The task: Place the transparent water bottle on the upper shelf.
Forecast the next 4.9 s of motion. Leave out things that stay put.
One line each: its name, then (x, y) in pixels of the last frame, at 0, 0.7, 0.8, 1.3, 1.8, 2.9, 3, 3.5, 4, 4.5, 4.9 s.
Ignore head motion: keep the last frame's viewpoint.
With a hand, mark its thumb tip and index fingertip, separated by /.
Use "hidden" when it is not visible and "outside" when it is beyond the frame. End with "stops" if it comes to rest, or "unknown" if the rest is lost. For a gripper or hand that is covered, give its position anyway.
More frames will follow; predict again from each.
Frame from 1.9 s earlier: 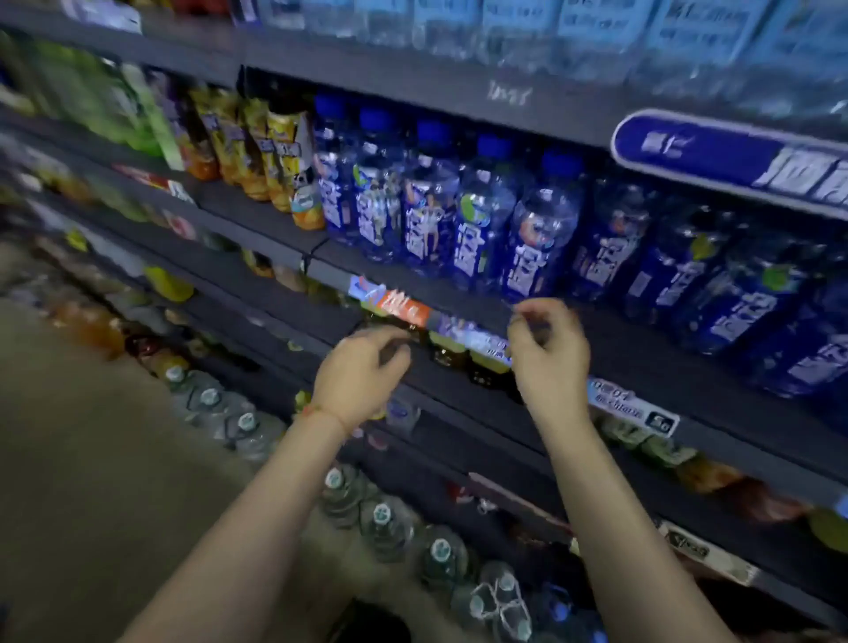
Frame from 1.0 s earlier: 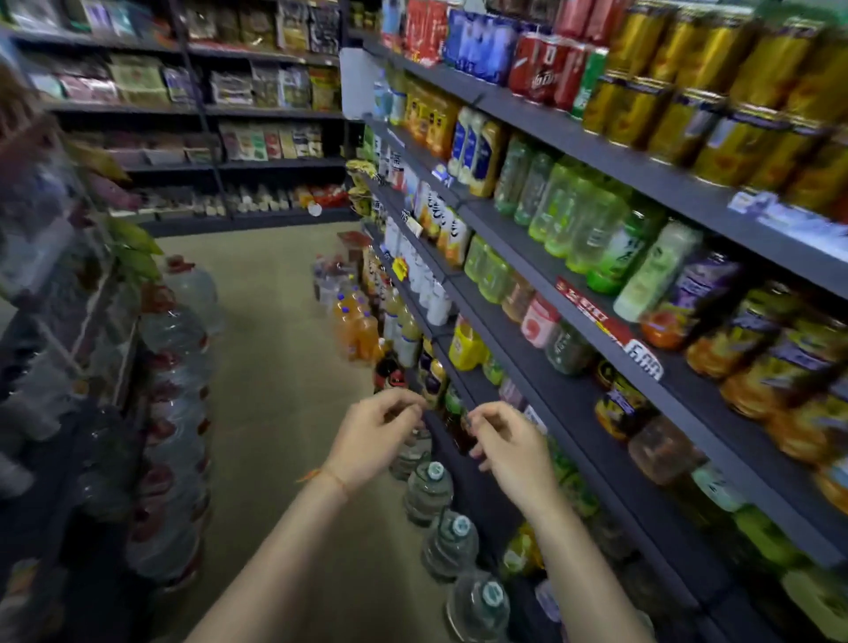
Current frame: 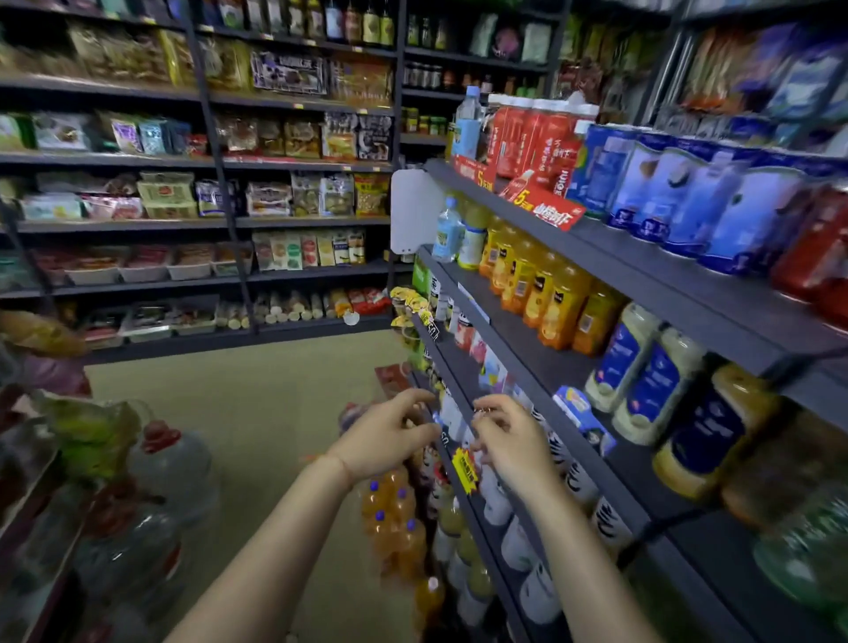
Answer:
clear water bottle with light blue label: (447, 231) (447, 231) (447, 231) (441, 231) (371, 298) hidden hidden hidden hidden hidden hidden
left hand: (440, 427)/(437, 400) (418, 251)/(420, 242) (423, 247)/(423, 239) (448, 240)/(442, 229) (374, 264)/(391, 291) unknown
right hand: (476, 413)/(470, 406) (434, 236)/(445, 231) (437, 229)/(442, 228) (449, 222)/(444, 224) (405, 274)/(381, 283) unknown

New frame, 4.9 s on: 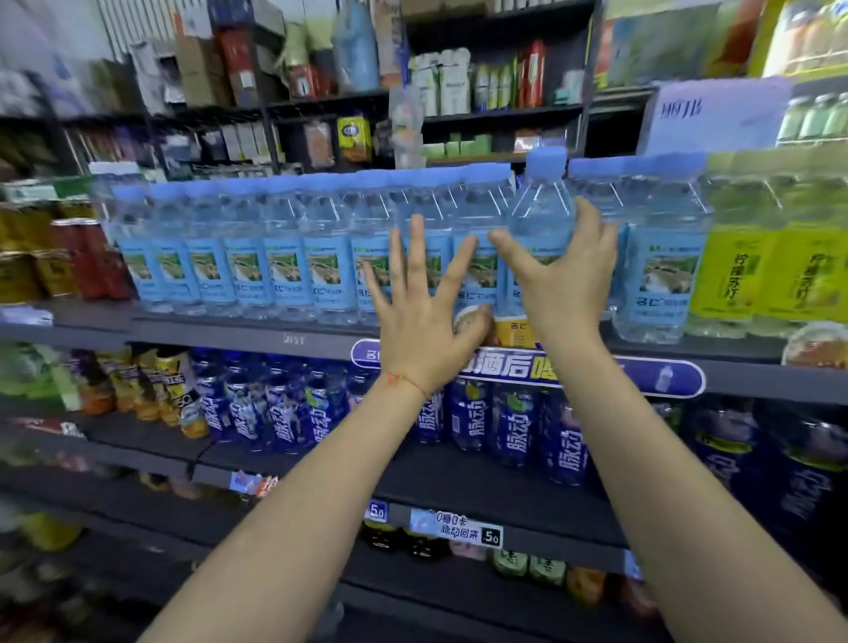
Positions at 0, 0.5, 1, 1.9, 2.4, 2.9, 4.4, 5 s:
left hand: (484, 301)/(466, 239) (478, 305)/(460, 243) (37, 387)/(53, 354) outside outside outside outside outside
right hand: (495, 224)/(575, 193) (509, 252)/(556, 216) (57, 359)/(80, 328) outside outside outside outside outside

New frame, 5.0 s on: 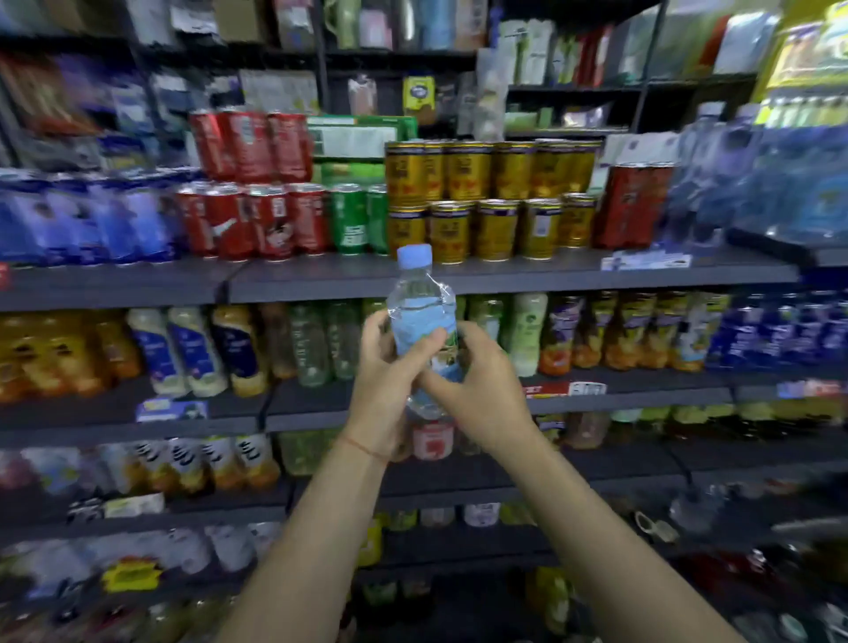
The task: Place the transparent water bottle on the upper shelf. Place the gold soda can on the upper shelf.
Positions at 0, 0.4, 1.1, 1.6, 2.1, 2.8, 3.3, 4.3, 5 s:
clear water bottle with light blue label: (424, 329) (771, 283) outside outside outside outside outside hidden hidden
left hand: (440, 334)/(420, 313) (728, 276)/(735, 276) outside outside outside outside outside outside (474, 452)/(468, 452)
right hand: (411, 364)/(424, 334) (755, 297)/(775, 302) outside outside outside outside outside outside (496, 420)/(502, 438)

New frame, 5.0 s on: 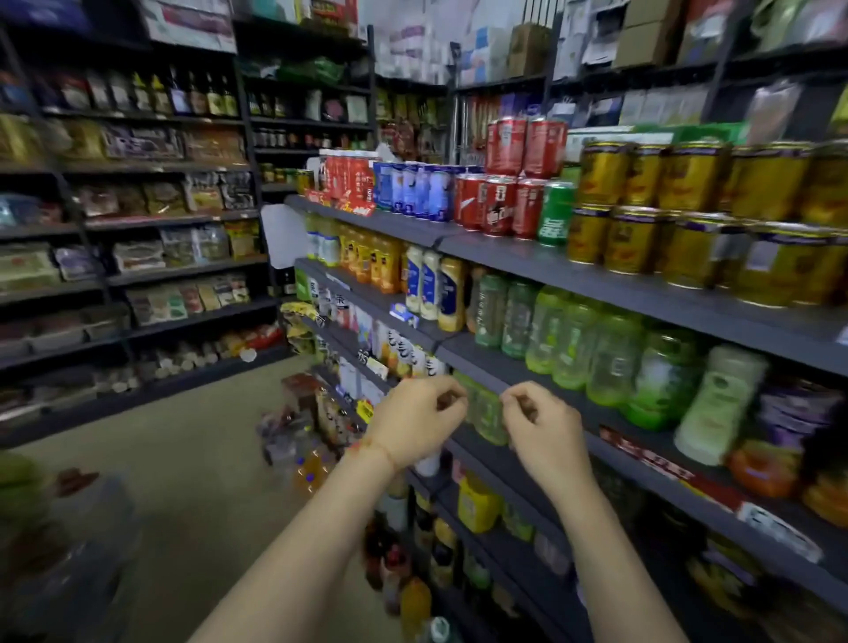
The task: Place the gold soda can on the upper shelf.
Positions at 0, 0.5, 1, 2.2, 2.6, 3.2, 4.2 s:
gold soda can: (303, 182) (303, 182) (303, 182) (313, 200) (361, 214) (471, 237) (710, 149)
left hand: (464, 397)/(469, 401) (310, 260)/(314, 261) (286, 211)/(289, 209) (300, 200)/(315, 215) (346, 216)/(361, 222) (446, 233)/(477, 251) (651, 244)/(642, 195)
right hand: (506, 395)/(498, 409) (336, 255)/(333, 259) (293, 184)/(298, 175) (312, 185)/(317, 186) (355, 194)/(366, 199) (448, 239)/(471, 229) (680, 165)/(736, 131)

